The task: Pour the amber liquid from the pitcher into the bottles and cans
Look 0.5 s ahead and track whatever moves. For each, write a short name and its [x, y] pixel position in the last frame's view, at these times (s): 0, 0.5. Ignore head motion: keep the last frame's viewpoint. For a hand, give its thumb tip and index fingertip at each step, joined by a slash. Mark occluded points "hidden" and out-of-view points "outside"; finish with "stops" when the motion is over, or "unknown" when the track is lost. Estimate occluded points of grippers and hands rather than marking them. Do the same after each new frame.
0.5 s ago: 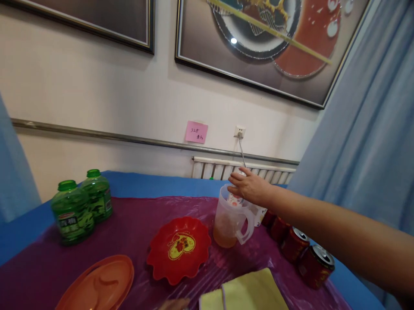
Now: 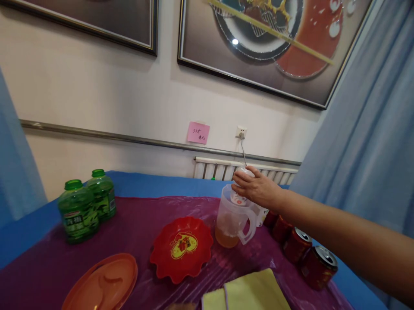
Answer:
clear bottle with pink peach label: [241, 187] [263, 183]
right hand: [241, 189]/[233, 189] [264, 197]/[266, 180]

